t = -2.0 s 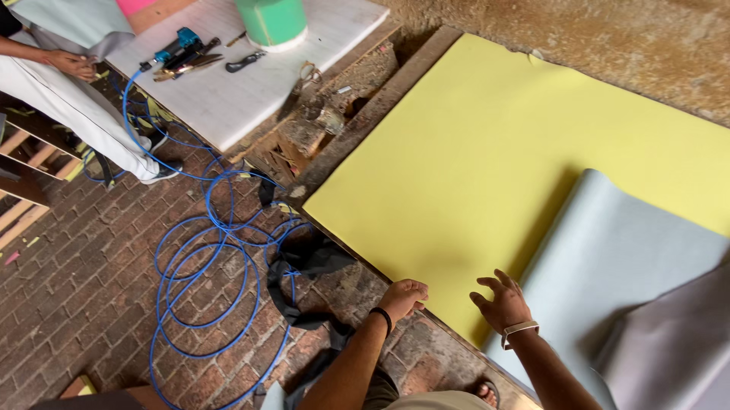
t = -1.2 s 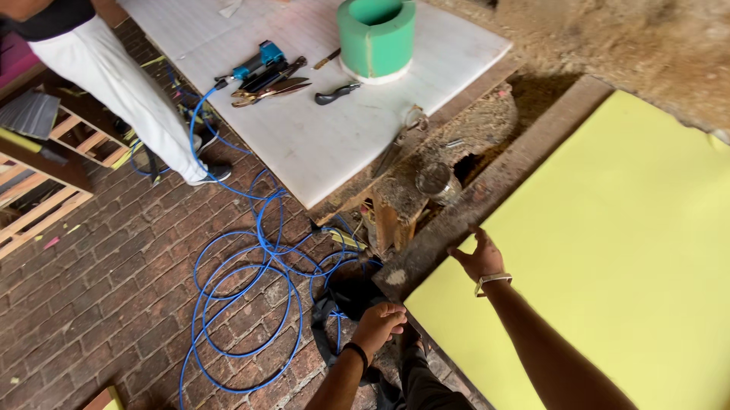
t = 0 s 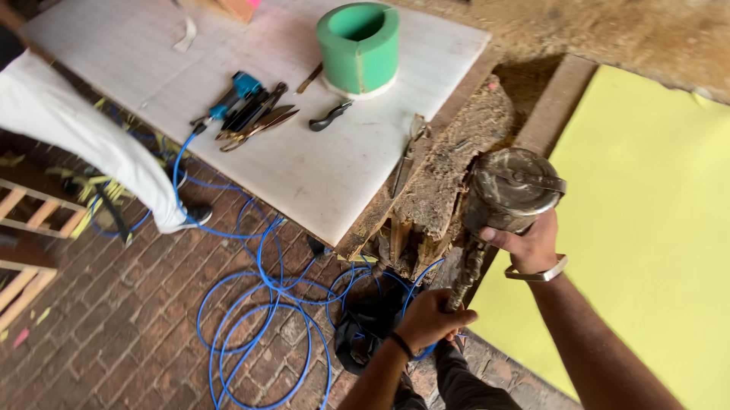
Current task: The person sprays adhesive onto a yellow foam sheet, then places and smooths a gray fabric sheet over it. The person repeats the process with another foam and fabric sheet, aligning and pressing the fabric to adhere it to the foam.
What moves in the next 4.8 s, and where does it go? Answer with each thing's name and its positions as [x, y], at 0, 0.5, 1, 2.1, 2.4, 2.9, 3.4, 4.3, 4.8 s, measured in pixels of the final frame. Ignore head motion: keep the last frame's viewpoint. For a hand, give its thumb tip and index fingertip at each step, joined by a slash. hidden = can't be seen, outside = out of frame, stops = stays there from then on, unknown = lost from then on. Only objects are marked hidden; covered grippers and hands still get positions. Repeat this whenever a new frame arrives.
metal adhesive spray gun: [505, 203] outside outside outside outside outside outside outside outside
blue air hose: [274, 319] [470, 361] outside [613, 408] outside outside outside outside outside
left hand: [473, 316]/[457, 320] [597, 356]/[575, 358] [603, 403]/outside [517, 389]/[502, 393] [514, 406]/[499, 398] outside outside outside outside
right hand: [481, 235]/[503, 179] [582, 322]/[634, 312] outside [642, 218]/[639, 222] [601, 259]/[595, 256] [599, 325]/[589, 316] outside/[728, 406] [703, 363]/[695, 353] [703, 379]/[690, 372]

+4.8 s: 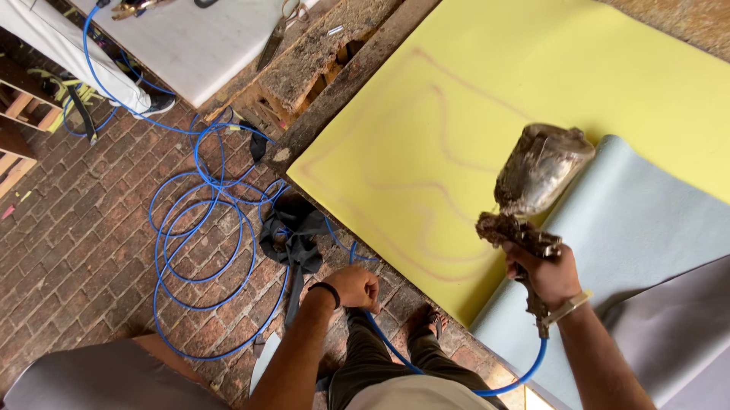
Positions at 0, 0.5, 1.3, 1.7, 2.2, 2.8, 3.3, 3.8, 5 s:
metal adhesive spray gun: [533, 196] [607, 211] [435, 79] [363, 57] [326, 40] [358, 44] [347, 40] stops
gray fabric sheet: [644, 273] [644, 273] [644, 273] [644, 273] [644, 273] [644, 273] [602, 282] [635, 272] [577, 274]
blue air hose: [405, 362] [406, 353] [354, 290] [277, 153] [219, 196] stops
left hand: [376, 314]/[369, 301] [367, 308]/[356, 297] [313, 220]/[305, 221] [361, 164]/[368, 147] [331, 116]/[330, 119] [335, 124]/[329, 104] [548, 315]/[567, 266] [573, 273]/[571, 286] [434, 214]/[432, 226]
right hand: [507, 249]/[507, 249] [566, 253]/[572, 252] [436, 142]/[446, 137] [363, 141]/[394, 131] [379, 186]/[389, 186] [534, 282]/[577, 293] [599, 293]/[601, 286] outside/[680, 253] [600, 250]/[637, 237]

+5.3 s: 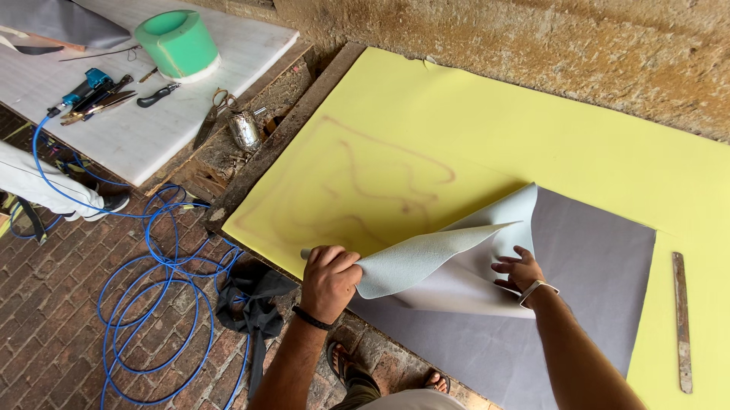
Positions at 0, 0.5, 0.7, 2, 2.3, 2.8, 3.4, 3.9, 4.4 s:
gray fabric sheet: [490, 290] [501, 285] [504, 293] [372, 248] [357, 229] [371, 210] [383, 183] [391, 190] [406, 211]
left hand: [359, 264]/[353, 274] [351, 274]/[349, 281] [346, 284]/[343, 292] [243, 261]/[240, 257] [245, 260]/[245, 250] [329, 214]/[330, 194] [338, 143]/[335, 117] [362, 142]/[360, 119] [356, 134]/[350, 115]
right hand: [495, 266]/[516, 247] [497, 233]/[505, 219] [499, 218]/[494, 217] [378, 141]/[378, 135] [376, 167]/[377, 160] [322, 209]/[342, 189] [324, 167]/[333, 160] [378, 156]/[403, 141] [446, 165]/[478, 158]

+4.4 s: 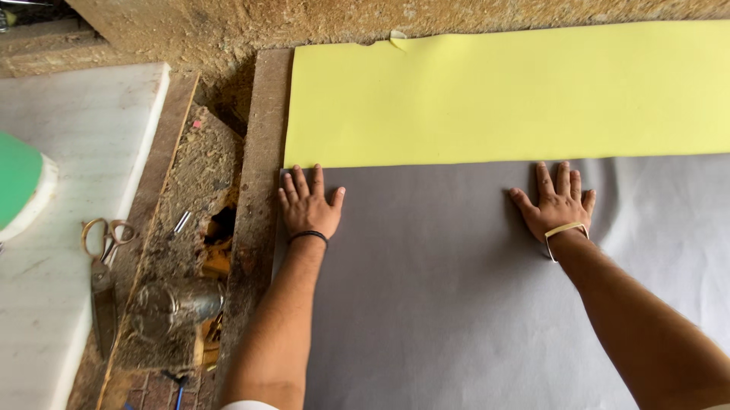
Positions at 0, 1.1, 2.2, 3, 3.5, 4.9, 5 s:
gray fabric sheet: [502, 285] [632, 356] [557, 295] [568, 358] outside [566, 338] [570, 343]
left hand: [342, 187]/[315, 162] outside/[393, 401] [552, 231]/[550, 196] [477, 364]/[449, 322] outside outside/[592, 374] outside/[588, 370]
right hand: [507, 185]/[540, 155] outside [552, 212]/[569, 184] [516, 315]/[537, 275] outside outside outside

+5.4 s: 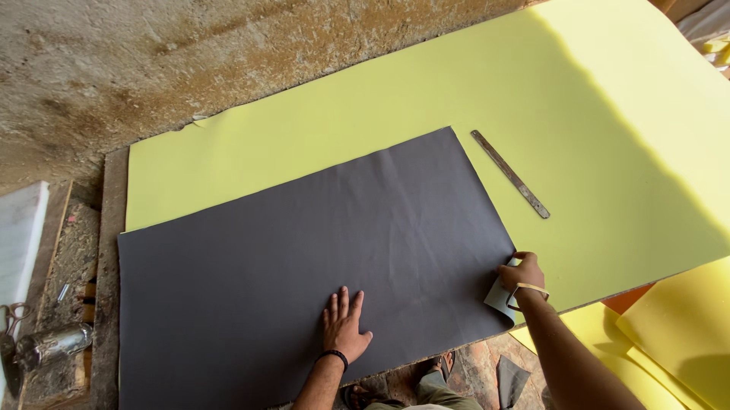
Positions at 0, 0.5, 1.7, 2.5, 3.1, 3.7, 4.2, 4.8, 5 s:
gray fabric sheet: [314, 273] [279, 280] [227, 302] [227, 289] stops
left hand: [369, 334]/[359, 290] [336, 306]/[338, 292] [307, 309]/[296, 272] [367, 205]/[359, 199] [361, 279]/[364, 289] [365, 347]/[364, 359] outside outside outside
right hand: [500, 269]/[518, 260] [384, 273]/[393, 262] [361, 300]/[370, 293] [432, 248]/[434, 251] [429, 252]/[429, 256] [438, 382]/[429, 388] outside outside outside

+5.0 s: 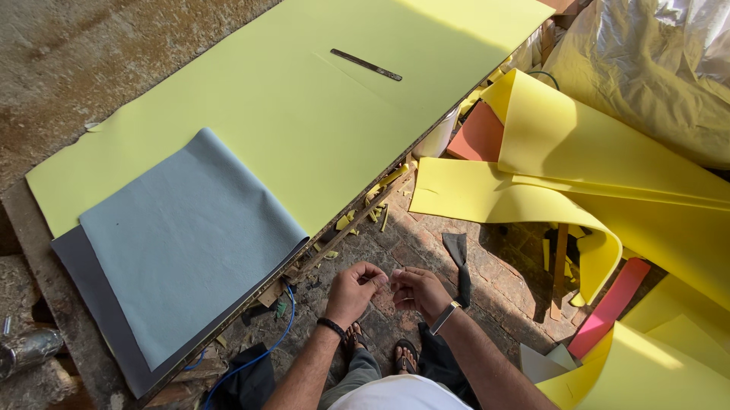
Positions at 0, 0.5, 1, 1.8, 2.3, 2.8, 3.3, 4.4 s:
metal adhesive spray gun: [30, 351] [30, 351] [30, 351] [52, 330] outside [188, 235] [339, 158] [260, 68]
blue air hose: [271, 345] [271, 345] [271, 345] [271, 345] [271, 345] [235, 350] [300, 354] [305, 186]
left hand: [385, 277]/[383, 278] [354, 289]/[352, 289] [257, 311]/[247, 296] [84, 319]/[19, 332] outside [190, 224]/[114, 208] [293, 241]/[275, 220] [292, 237]/[259, 198]
right hand: [398, 271]/[397, 283] [361, 284]/[361, 291] [287, 290]/[292, 279] [244, 309]/[250, 316] [170, 342]/[181, 325] [243, 284]/[245, 243] [337, 205]/[345, 193] [270, 112]/[277, 110]

